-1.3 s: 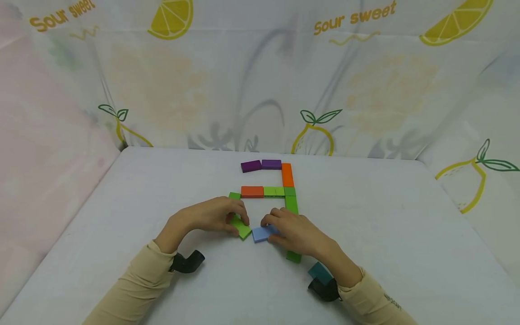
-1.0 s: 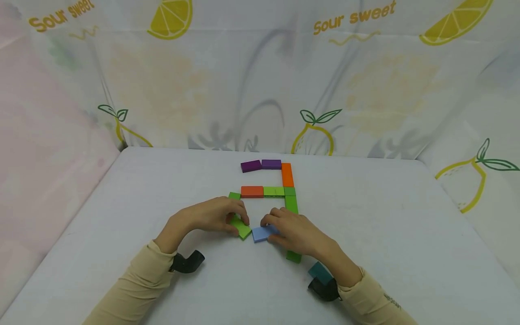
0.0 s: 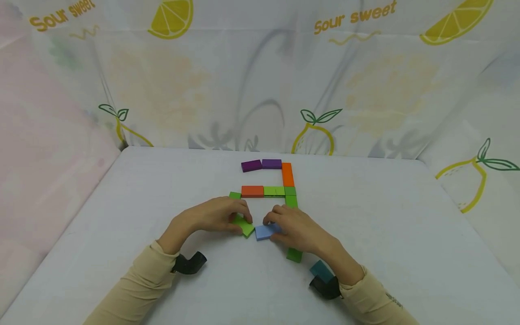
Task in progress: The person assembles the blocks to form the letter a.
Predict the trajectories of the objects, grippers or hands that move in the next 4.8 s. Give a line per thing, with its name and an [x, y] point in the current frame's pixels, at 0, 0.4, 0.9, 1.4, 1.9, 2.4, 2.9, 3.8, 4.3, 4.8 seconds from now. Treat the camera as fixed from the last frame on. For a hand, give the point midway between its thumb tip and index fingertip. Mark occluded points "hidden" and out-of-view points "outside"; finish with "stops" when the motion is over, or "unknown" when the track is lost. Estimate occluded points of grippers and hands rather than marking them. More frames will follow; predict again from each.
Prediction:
small green square block: [294, 255] [294, 255] [294, 255] [294, 255] [294, 255] [295, 255] [296, 254] [295, 247] [294, 240] [293, 229]
left hand: [241, 231] [238, 210] [229, 206] [238, 217] [240, 230] [255, 229] [261, 235] stops
right hand: [263, 234] [263, 234] [265, 234] [270, 227] [287, 253] [291, 259] [294, 256] [295, 250] [293, 243] [293, 232]

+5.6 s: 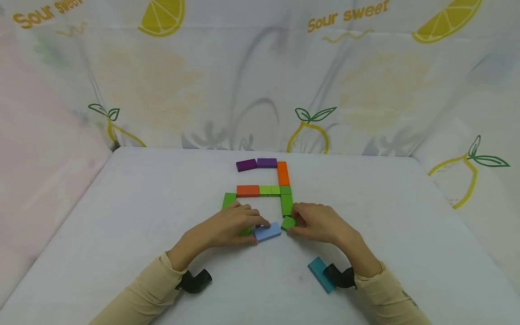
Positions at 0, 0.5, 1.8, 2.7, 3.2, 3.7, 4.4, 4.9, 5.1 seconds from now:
left hand: [259, 237] [260, 237] [260, 237] [262, 238] [247, 228] [229, 221] stops
right hand: [287, 228] [292, 230] [293, 230] [293, 231] [292, 227] [275, 231] [269, 235] stops

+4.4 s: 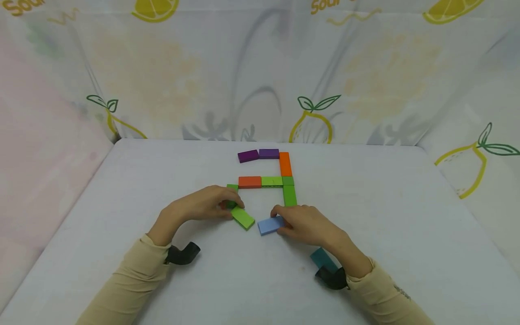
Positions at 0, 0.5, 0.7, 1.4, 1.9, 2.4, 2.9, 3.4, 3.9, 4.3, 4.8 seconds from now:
left hand: [232, 215] [233, 216] [233, 217] [236, 214] [229, 188] [225, 191] stops

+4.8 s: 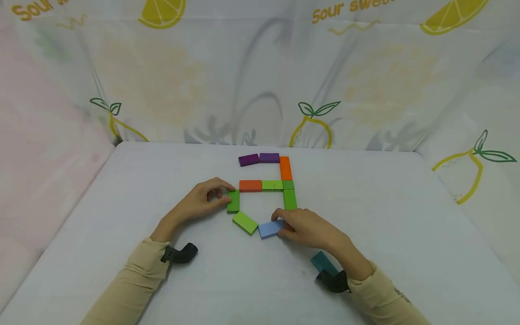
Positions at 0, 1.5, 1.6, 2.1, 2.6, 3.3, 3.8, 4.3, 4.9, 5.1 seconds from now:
right hand: [271, 231] [274, 225] [275, 226] [291, 232] [306, 243] [311, 256] [311, 263] [312, 264] [316, 262] [316, 258]

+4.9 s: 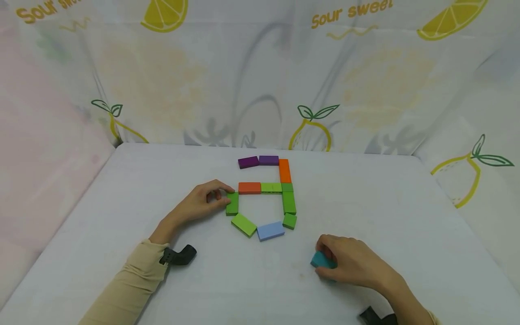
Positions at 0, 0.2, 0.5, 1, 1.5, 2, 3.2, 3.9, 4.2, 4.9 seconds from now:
teal block: [325, 265] [325, 260] [325, 255] [324, 247] [322, 240] [318, 233] [313, 228] [309, 227] stops
right hand: [315, 264] [314, 260] [314, 255] [312, 247] [310, 240] [308, 235] [302, 231] [298, 230] stops

